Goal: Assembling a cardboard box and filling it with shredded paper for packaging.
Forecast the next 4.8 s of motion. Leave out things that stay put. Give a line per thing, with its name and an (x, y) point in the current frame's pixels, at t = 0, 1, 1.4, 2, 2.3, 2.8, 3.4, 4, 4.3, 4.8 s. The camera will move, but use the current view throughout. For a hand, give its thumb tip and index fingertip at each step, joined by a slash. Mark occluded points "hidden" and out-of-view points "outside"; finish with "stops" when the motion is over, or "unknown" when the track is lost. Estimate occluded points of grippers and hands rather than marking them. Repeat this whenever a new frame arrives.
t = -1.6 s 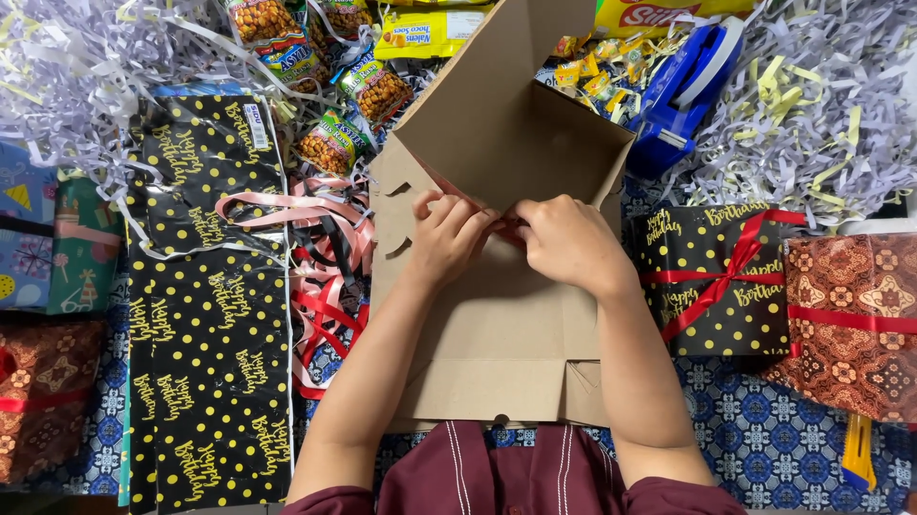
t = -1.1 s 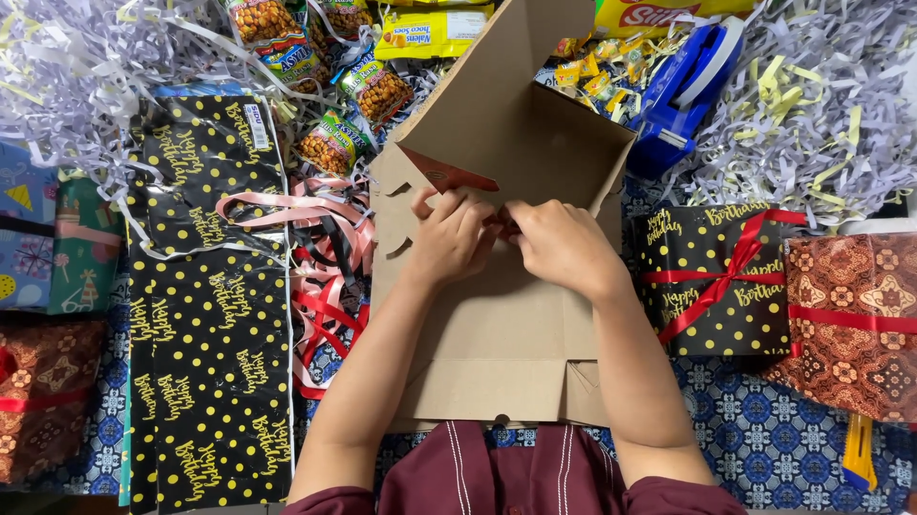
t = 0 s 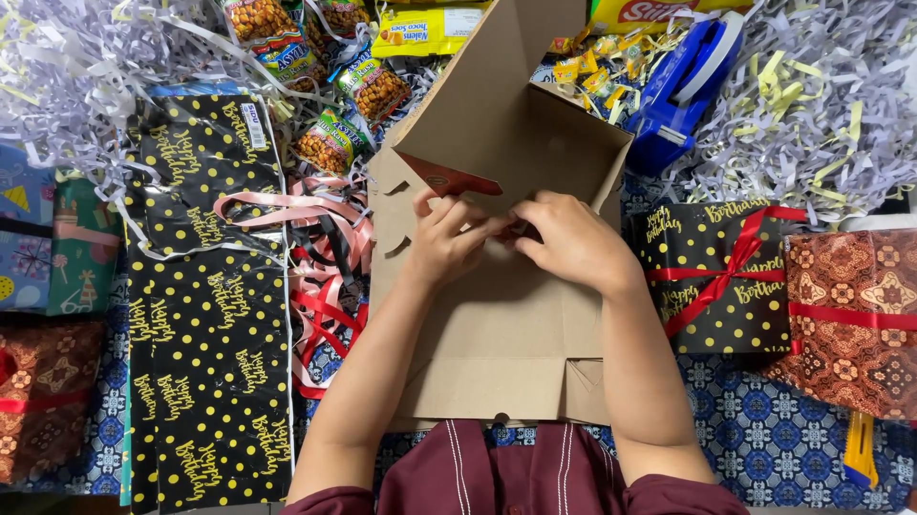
small brown cardboard box: (509, 143) (509, 143) (509, 142) (518, 144) (518, 157) (500, 192) (499, 203) (506, 179) stops
left hand: (489, 214)/(503, 222) (493, 217)/(492, 232) (499, 221)/(495, 233) (510, 236)/(502, 243) (501, 235)/(506, 229) (415, 168)/(421, 150) (413, 166)/(398, 165) (446, 184)/(452, 145) (435, 183)/(430, 141) (426, 180)/(417, 138)
right hand: (520, 236)/(521, 226) (518, 241)/(518, 232) (517, 238)/(522, 233) (500, 258)/(513, 231) (565, 160)/(577, 127) (553, 181)/(579, 182) (546, 171)/(539, 146) (558, 153)/(558, 126) (556, 149)/(571, 127) (562, 148)/(568, 127)

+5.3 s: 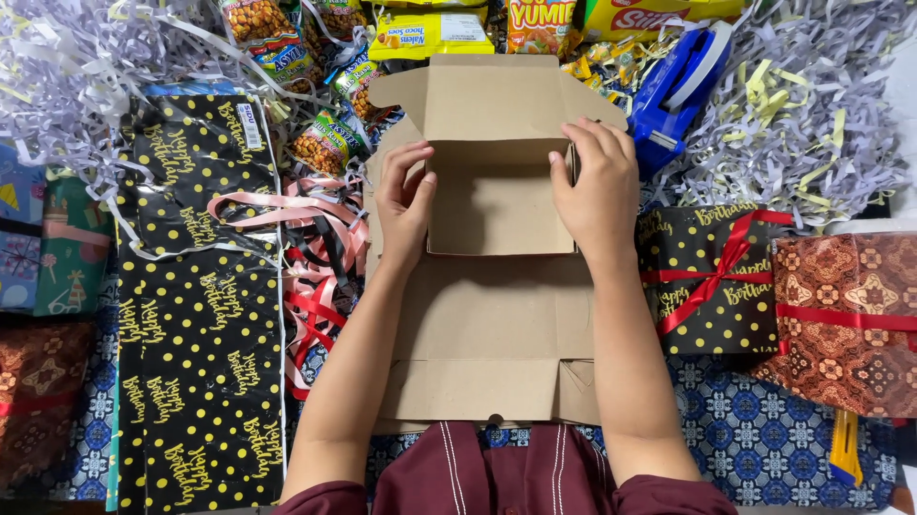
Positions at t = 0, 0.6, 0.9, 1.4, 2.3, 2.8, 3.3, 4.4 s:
left hand: (430, 175)/(431, 151) (481, 141)/(477, 149) (484, 142)/(475, 154) (451, 144)/(462, 151) (458, 157)/(467, 157) (437, 160)/(464, 151) (433, 177)/(420, 167) (673, 207)/(679, 136)
right hand: (556, 154)/(564, 128) (508, 146)/(503, 140) (516, 143)/(505, 147) (538, 145)/(513, 142) (525, 152)/(512, 152) (566, 167)/(540, 144) (541, 207)/(533, 191) (801, 133)/(815, 77)

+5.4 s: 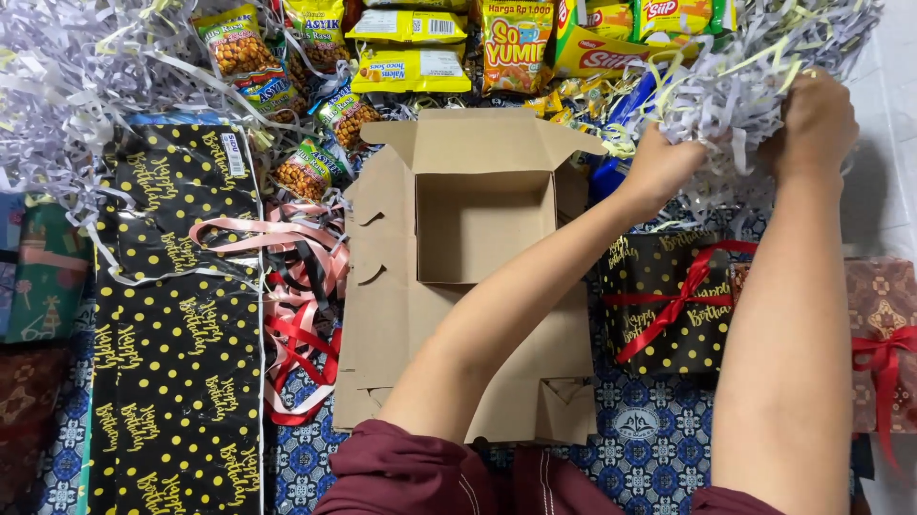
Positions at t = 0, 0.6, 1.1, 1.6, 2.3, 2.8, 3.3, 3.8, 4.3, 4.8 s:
bunch of lavender and yellow shredded paper: (716, 114) (515, 178) (510, 226) (508, 221) (490, 221) (469, 223) (462, 225) (471, 224) (472, 226) (489, 230)
left hand: (720, 137)/(721, 112) (489, 182)/(511, 146) (476, 242)/(493, 218) (470, 244)/(485, 204) (462, 261)/(448, 220) (456, 263)/(449, 201) (434, 238)/(442, 221) (450, 266)/(453, 262) (416, 287)/(431, 257) (453, 223)/(458, 219)
right hand: (799, 110)/(787, 110) (828, 137)/(834, 128) (743, 154)/(776, 77) (578, 221)/(568, 155) (558, 218)/(559, 194) (491, 239)/(476, 227) (500, 252)/(481, 226) (477, 247)/(475, 232) (515, 229)/(491, 208) (578, 227)/(566, 218)

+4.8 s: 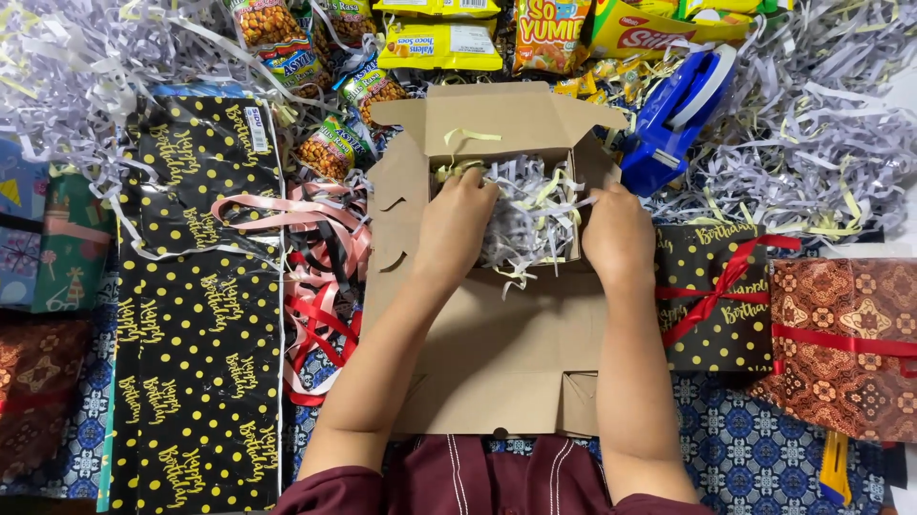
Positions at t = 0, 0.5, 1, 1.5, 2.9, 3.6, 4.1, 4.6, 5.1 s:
bunch of lavender and yellow shredded paper: (519, 215) (517, 212) (510, 210) (501, 204) (511, 210) (513, 211) (520, 210) (513, 209) (504, 211)
left hand: (478, 207)/(485, 202) (467, 210)/(494, 201) (473, 172)/(473, 141) (508, 222)/(507, 207) (498, 264)/(499, 153) (481, 200)/(472, 180) (526, 234)/(513, 211) (473, 203)/(475, 167) (501, 240)/(498, 199)
right hand: (608, 215)/(595, 205) (611, 218)/(591, 213) (536, 241)/(531, 226) (531, 246)/(514, 250) (552, 203)/(529, 187) (621, 220)/(645, 190) (665, 194)/(646, 192) (818, 119)/(879, 59) (526, 187)/(511, 163)

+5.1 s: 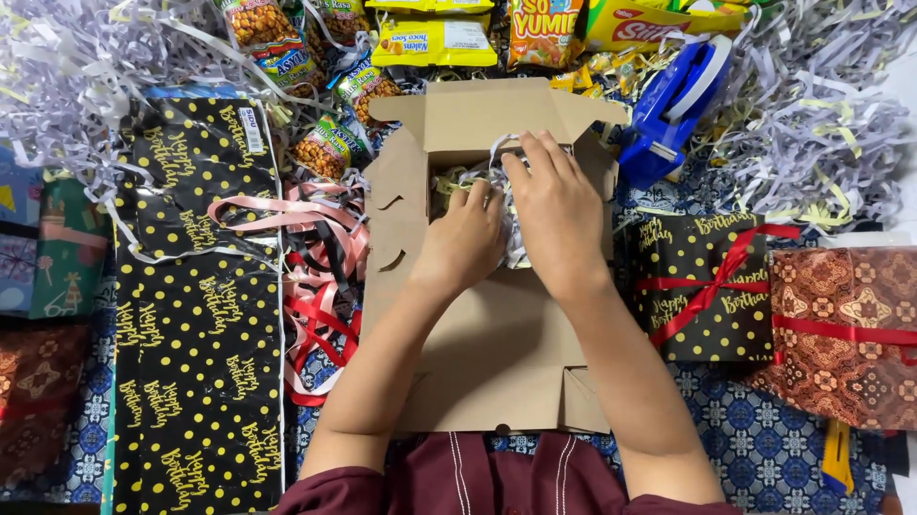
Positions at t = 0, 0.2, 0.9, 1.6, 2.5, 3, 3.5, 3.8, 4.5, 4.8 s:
left hand: (499, 238)/(495, 197) (503, 244)/(489, 185) (493, 208)/(499, 175) (505, 237)/(504, 194) (475, 209)/(483, 208) (435, 179)/(450, 182) (415, 160)/(417, 128) (417, 169)/(412, 155) (435, 186)/(414, 151) (436, 188)/(415, 150)
right hand: (522, 184)/(507, 161) (515, 211)/(501, 185) (564, 237)/(549, 222) (536, 222)/(530, 216) (525, 238)/(498, 196) (478, 230)/(476, 214) (489, 249)/(453, 210) (538, 186)/(528, 161) (522, 237)/(493, 220) (487, 208)/(469, 207)

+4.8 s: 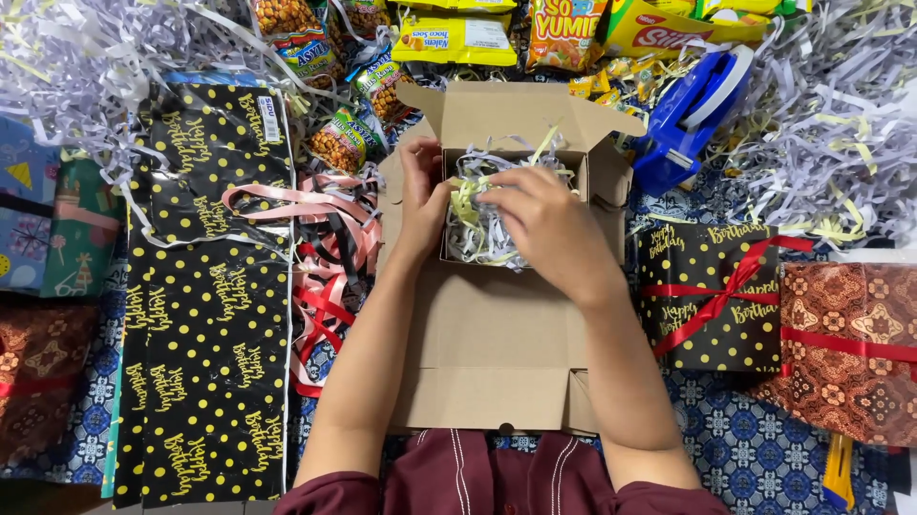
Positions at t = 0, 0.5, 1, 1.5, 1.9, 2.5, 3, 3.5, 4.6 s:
bunch of lavender and yellow shredded paper: (506, 207) (508, 212) (509, 216) (511, 216) (519, 218) (516, 224) (516, 223) (524, 220) (515, 225)
left hand: (450, 185)/(433, 146) (454, 180)/(434, 146) (454, 182)/(434, 148) (455, 182)/(433, 149) (461, 189)/(442, 156) (461, 188)/(444, 155) (461, 186)/(442, 155) (463, 186)/(443, 156) (470, 212)/(489, 192)
right hand: (503, 206)/(485, 205) (513, 213)/(495, 207) (513, 243)/(501, 239) (534, 232)/(512, 229) (515, 243)/(500, 245) (520, 227)/(494, 205) (524, 245)/(506, 201) (495, 265)/(474, 275) (522, 254)/(512, 202)

